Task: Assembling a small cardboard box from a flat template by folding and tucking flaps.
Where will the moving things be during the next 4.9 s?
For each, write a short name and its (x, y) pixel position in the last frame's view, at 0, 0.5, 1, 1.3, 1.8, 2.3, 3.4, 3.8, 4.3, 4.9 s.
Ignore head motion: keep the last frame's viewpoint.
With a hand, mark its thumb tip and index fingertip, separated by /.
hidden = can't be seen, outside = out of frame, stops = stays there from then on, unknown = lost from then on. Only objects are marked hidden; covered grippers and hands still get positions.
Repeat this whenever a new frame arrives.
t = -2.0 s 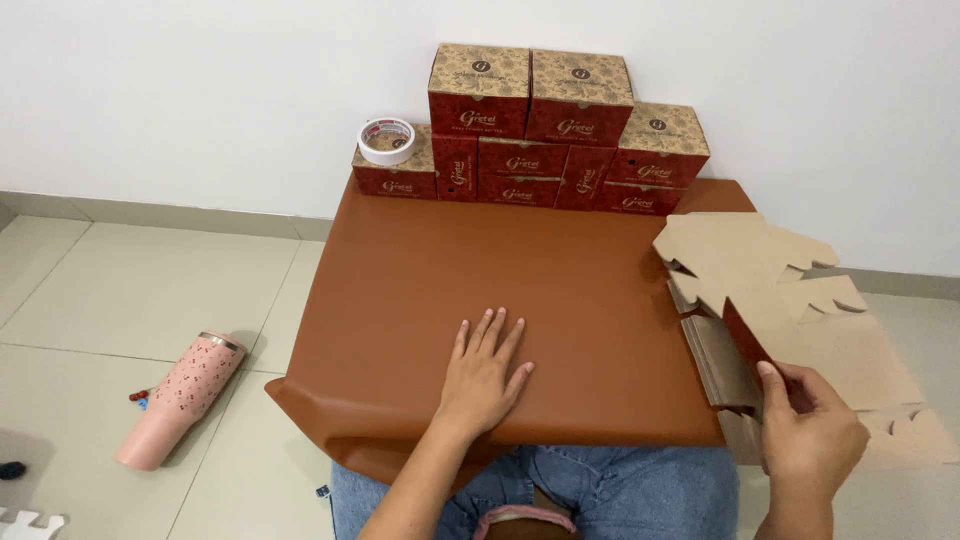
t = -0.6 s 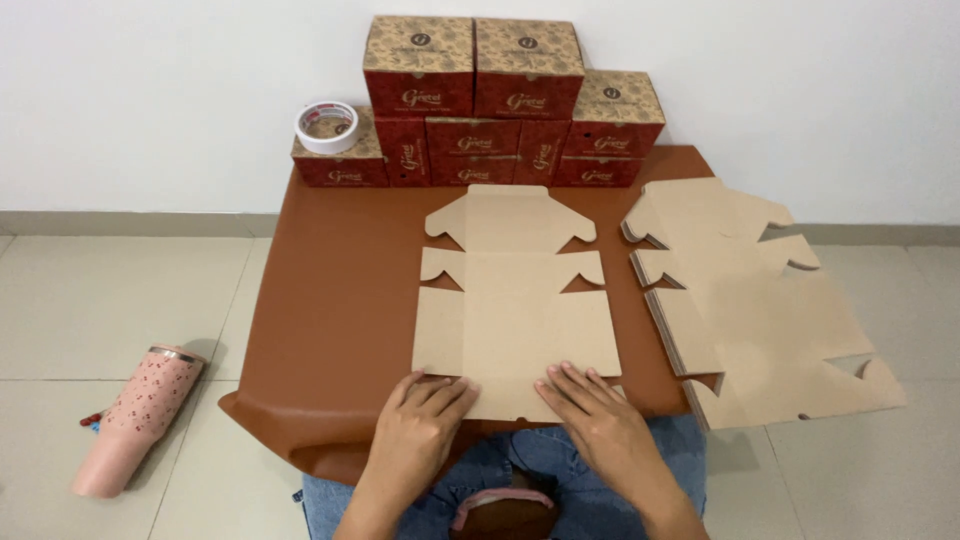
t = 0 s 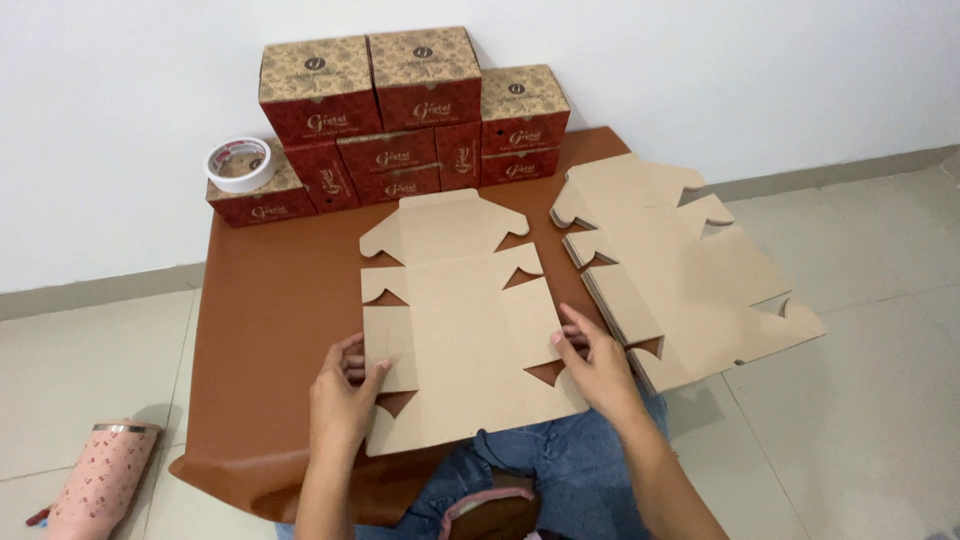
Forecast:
flat cardboard box template: (458, 322) (443, 344) (442, 346) (438, 339) (439, 333) (437, 337) (432, 332) (403, 336) (407, 356) (415, 357)
flat cardboard box template: hidden hidden hidden hidden hidden hidden (440, 341) (448, 333) (575, 316) (675, 273)
left hand: (384, 369)/(359, 342) (362, 396)/(354, 407) (354, 397)/(349, 409) (357, 396)/(337, 389) (358, 390)/(347, 375) (356, 384)/(350, 389) (335, 376)/(349, 396) (305, 380)/(325, 382) (303, 391)/(322, 397) (318, 399)/(320, 399)
right hand: (556, 340)/(563, 310) (540, 348)/(542, 340) (547, 345)/(542, 344) (544, 340)/(542, 339) (545, 337)/(539, 333) (533, 337)/(530, 350) (532, 337)/(528, 342) (535, 335)/(539, 307) (645, 306)/(646, 277) (753, 274)/(757, 255)

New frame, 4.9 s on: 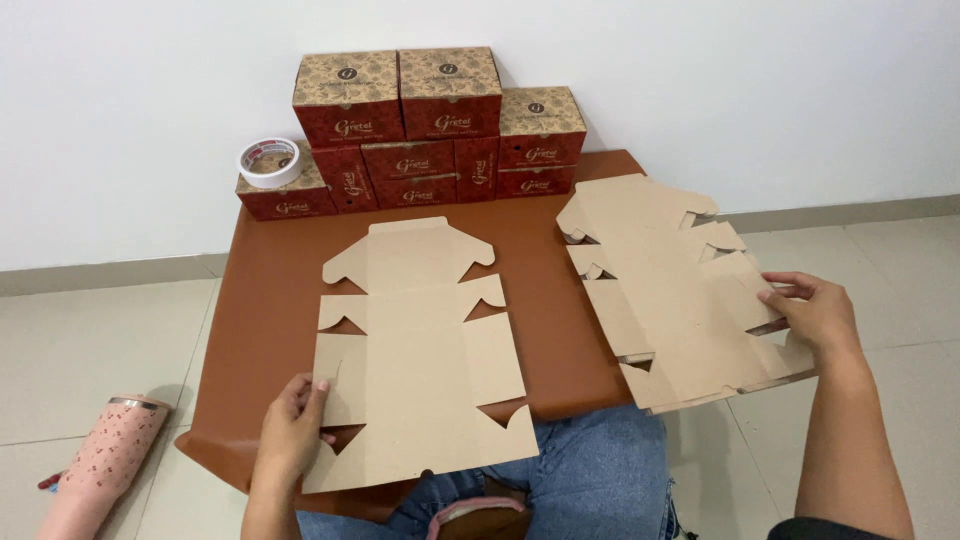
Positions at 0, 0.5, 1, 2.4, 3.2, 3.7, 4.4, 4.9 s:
flat cardboard box template: (418, 353) (424, 340) (411, 330) (422, 313) (416, 346) (418, 331) stops
left hand: (322, 383)/(325, 384) (342, 379)/(300, 346) (373, 455)/(388, 407) (430, 429)/(393, 363) (331, 400)/(339, 391) (349, 362)/(317, 324) (366, 374)/(350, 335) (392, 339)/(353, 306)
right hand: (762, 299)/(768, 281) (727, 302)/(748, 274) (490, 431)/(462, 398) (425, 428)/(434, 370) (534, 379)/(537, 373) (502, 343)/(508, 308) (496, 386)/(503, 346) (452, 328)/(462, 289)

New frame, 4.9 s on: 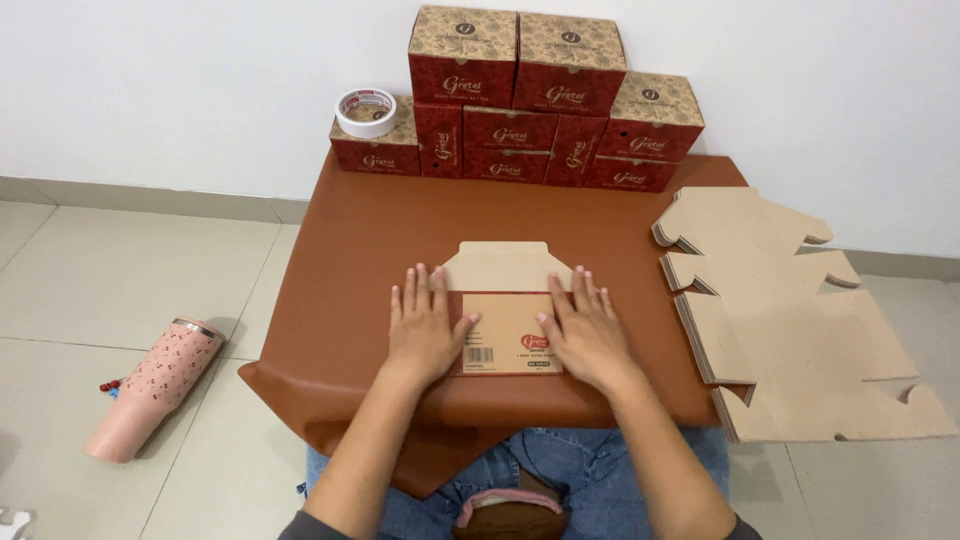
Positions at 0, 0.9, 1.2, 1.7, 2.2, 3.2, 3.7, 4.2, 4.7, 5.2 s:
flat cardboard box template: (506, 312) (520, 357) (520, 336) (511, 325) (503, 329) (510, 331) (514, 329) (522, 324) (512, 327) (512, 324)
left hand: (477, 314)/(440, 275) (425, 388)/(461, 373) (472, 324)/(449, 312) (463, 315)/(467, 287) (453, 317)/(460, 284) (481, 303)/(491, 275) (482, 303)/(476, 268) (502, 314)/(504, 283) (499, 312)/(493, 271) (494, 305)/(470, 259)
right hand: (540, 315)/(553, 278) (621, 390)/(569, 362) (592, 344)/(584, 333) (544, 335)/(546, 302) (480, 311)/(500, 278) (534, 303)/(535, 273) (551, 310)/(548, 276) (579, 327)/(599, 293) (524, 335)/(543, 295) (524, 357)/(544, 310)

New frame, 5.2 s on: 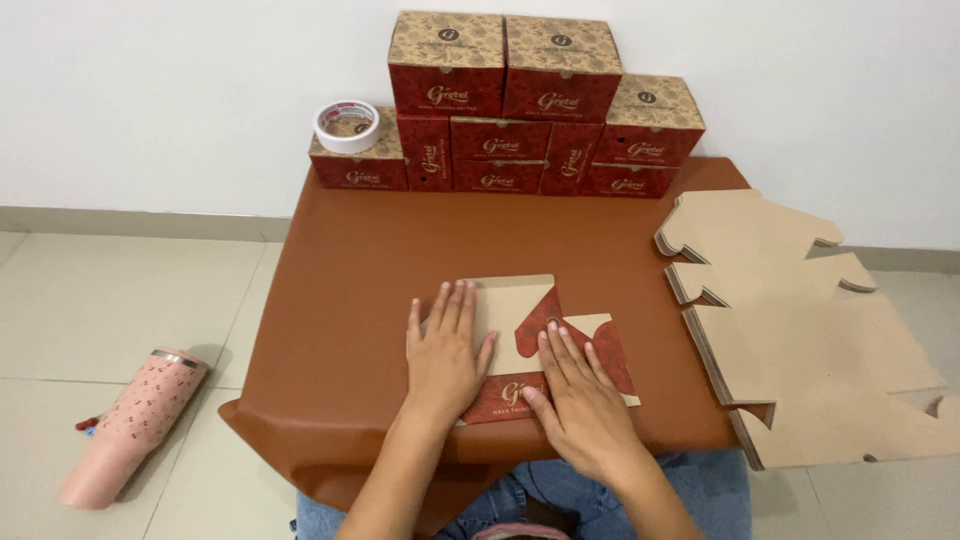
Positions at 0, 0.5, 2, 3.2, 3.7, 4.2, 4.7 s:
flat cardboard box template: (513, 353) (518, 356) (483, 358) (490, 361) (485, 370) (489, 361) (536, 353)
left hand: (493, 332)/(466, 284) (488, 369)/(471, 306) (346, 285)/(345, 284) (310, 366)/(314, 368) (310, 370)/(315, 372) (373, 307)/(366, 299) (397, 267)/(428, 247)
right hand: (527, 389)/(546, 337) (531, 388)/(553, 336) (550, 435)/(544, 393) (488, 469)/(494, 401) (376, 491)/(360, 451) (407, 466)/(399, 451) (486, 471)/(489, 422)

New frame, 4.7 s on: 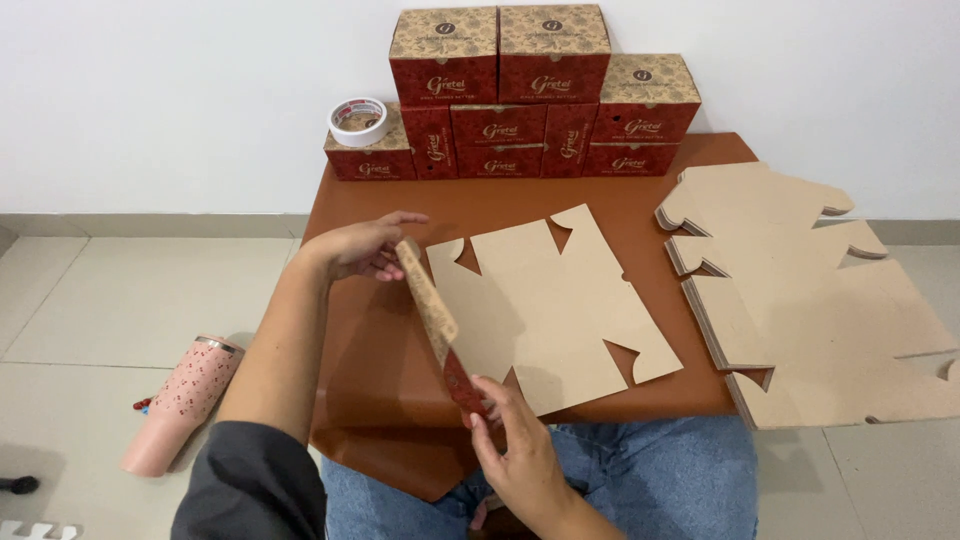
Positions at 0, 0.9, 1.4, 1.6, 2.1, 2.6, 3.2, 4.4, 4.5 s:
flat cardboard box template: (525, 315) (518, 317) (533, 315) (532, 313) (530, 311) (482, 322) (473, 310) stops
left hand: (392, 241)/(422, 222) (490, 365)/(480, 310) (498, 304)/(486, 255) (499, 354)/(484, 296) (440, 319)/(409, 270) (362, 380)/(322, 342) (528, 405)/(500, 326) (506, 383)/(523, 344) (514, 356)/(514, 323)
right hand: (476, 423)/(476, 377) (513, 415)/(505, 383) (515, 409)/(505, 378) (514, 409)/(504, 378) (514, 405)/(505, 370) (409, 453)/(393, 406) (614, 384)/(597, 362) (583, 393)/(591, 338) (582, 370)/(595, 344)

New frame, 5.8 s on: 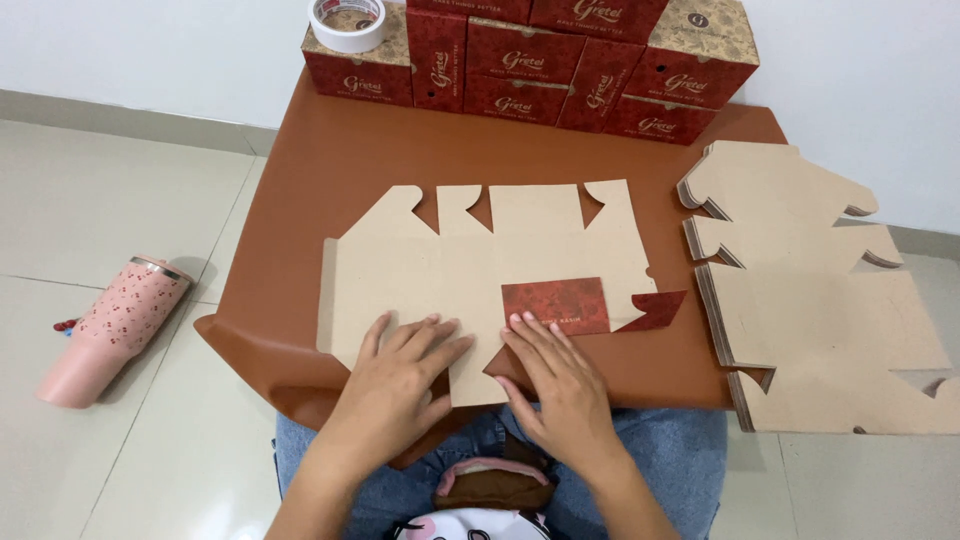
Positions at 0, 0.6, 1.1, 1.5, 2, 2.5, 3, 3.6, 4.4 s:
flat cardboard box template: (492, 279) (486, 272) (486, 268) (483, 267) (485, 265) (460, 239) (452, 242) (449, 245) (433, 252)
left hand: (446, 404)/(466, 342) (466, 346)/(428, 279) (384, 374)/(401, 346) (391, 336)/(399, 297) (421, 378)/(396, 313) (370, 321)/(359, 267) (333, 289)/(296, 236) (479, 396)/(439, 288) (415, 342)/(384, 322)
right hand: (501, 380)/(507, 330) (493, 382)/(486, 332) (463, 383)/(452, 334) (464, 385)/(454, 332) (464, 384)/(458, 330) (625, 350)/(649, 303) (502, 401)/(521, 374) (574, 312)/(568, 273) (497, 364)/(536, 309)

